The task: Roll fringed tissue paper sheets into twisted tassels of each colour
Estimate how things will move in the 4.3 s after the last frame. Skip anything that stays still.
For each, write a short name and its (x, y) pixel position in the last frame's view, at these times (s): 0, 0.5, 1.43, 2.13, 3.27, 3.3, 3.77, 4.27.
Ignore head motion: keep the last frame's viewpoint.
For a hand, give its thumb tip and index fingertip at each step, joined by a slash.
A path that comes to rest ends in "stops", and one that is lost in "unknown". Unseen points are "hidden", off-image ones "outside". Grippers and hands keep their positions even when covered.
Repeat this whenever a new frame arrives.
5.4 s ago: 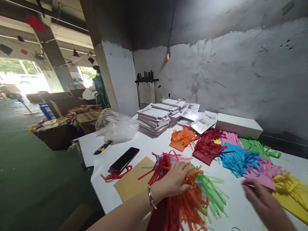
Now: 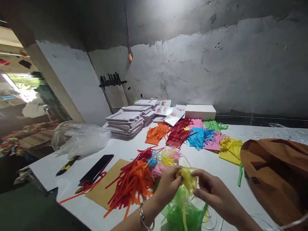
yellow tissue tassel: (188, 181) (198, 223) outside outside outside outside outside outside
white string: (214, 219) (214, 219) outside (260, 230) (261, 227) (262, 227) (259, 223) (254, 217)
left hand: (188, 178)/(188, 176) (187, 218)/(186, 207) outside/(193, 226) outside (197, 230)/outside outside outside outside
right hand: (195, 185)/(195, 182) (212, 222)/(207, 220) outside outside (228, 229)/(219, 217) (225, 230)/(215, 218) (209, 221)/(202, 214) outside

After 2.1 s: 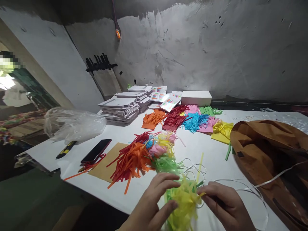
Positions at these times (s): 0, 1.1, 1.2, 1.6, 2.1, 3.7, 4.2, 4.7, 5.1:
yellow tissue tassel: (185, 202) (183, 209) (185, 211) (188, 209) (187, 203) (187, 201) (184, 192) stops
pink tissue tassel: (157, 151) (157, 151) (157, 151) (157, 151) (157, 151) (157, 151) (157, 151) (172, 159) (181, 183)
white string: (236, 185) (237, 184) (238, 183) (236, 181) (233, 178) (231, 178) (228, 177) (225, 177) (235, 179)
left hand: (180, 208)/(184, 197) (187, 191)/(186, 195) (188, 193)/(188, 198) (187, 198)/(187, 197) (186, 194)/(185, 194) (192, 212)/(199, 206) (165, 159)/(169, 154) (166, 168)/(175, 166) (176, 182)/(180, 164)
right hand: (204, 193)/(198, 194) (212, 187)/(205, 181) (209, 188)/(202, 182) (196, 183)/(191, 180) (195, 199)/(190, 194) (193, 193)/(192, 201) unknown

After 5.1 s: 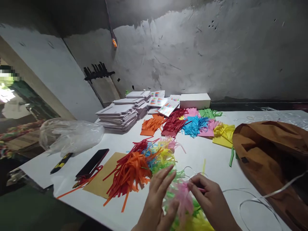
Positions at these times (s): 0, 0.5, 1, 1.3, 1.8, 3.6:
pink tissue tassel: (183, 199) (181, 220) (178, 216) (179, 206) (179, 207) (173, 205)
white string: (243, 192) (239, 193) (235, 191) (235, 190) (236, 189) hidden
left hand: (176, 199)/(180, 178) (184, 191)/(186, 189) (178, 195)/(181, 197) (179, 197)/(181, 199) (177, 198)/(182, 201) (164, 188)/(175, 180)
right hand: (188, 181)/(189, 191) (194, 194)/(189, 197) (190, 200)/(187, 205) (190, 198)/(188, 207) (191, 198)/(189, 208) unknown

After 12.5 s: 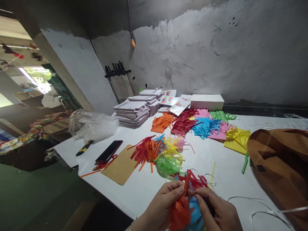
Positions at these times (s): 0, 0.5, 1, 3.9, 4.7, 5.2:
orange tissue tassel: (181, 209) (182, 210) (185, 213) (237, 200) stops
green tissue tassel: (167, 167) (167, 167) (167, 167) (175, 198) (186, 215) (184, 217)
white string: hidden hidden (251, 199) (206, 176) (209, 176) (210, 176)
left hand: (187, 187)/(189, 194) (187, 189)/(189, 196) (193, 195)/(192, 205) (169, 196)/(174, 194) (188, 197)/(189, 199) (189, 195)/(190, 202)

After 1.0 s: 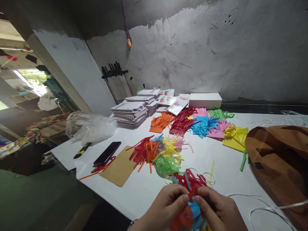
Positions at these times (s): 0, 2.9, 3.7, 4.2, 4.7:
orange tissue tassel: (183, 213) (234, 198) stops
green tissue tassel: (166, 167) (173, 198) (184, 215) (182, 217) (187, 221)
white string: (248, 197) (204, 175) (206, 175) (208, 175) (209, 175)
left hand: (191, 195)/(190, 205) (168, 197)/(172, 194) (186, 197)/(187, 199) (187, 195)/(188, 202) (193, 201)/(193, 206)
right hand: (195, 196)/(190, 192) (182, 187)/(179, 178) (197, 194)/(194, 192) unknown

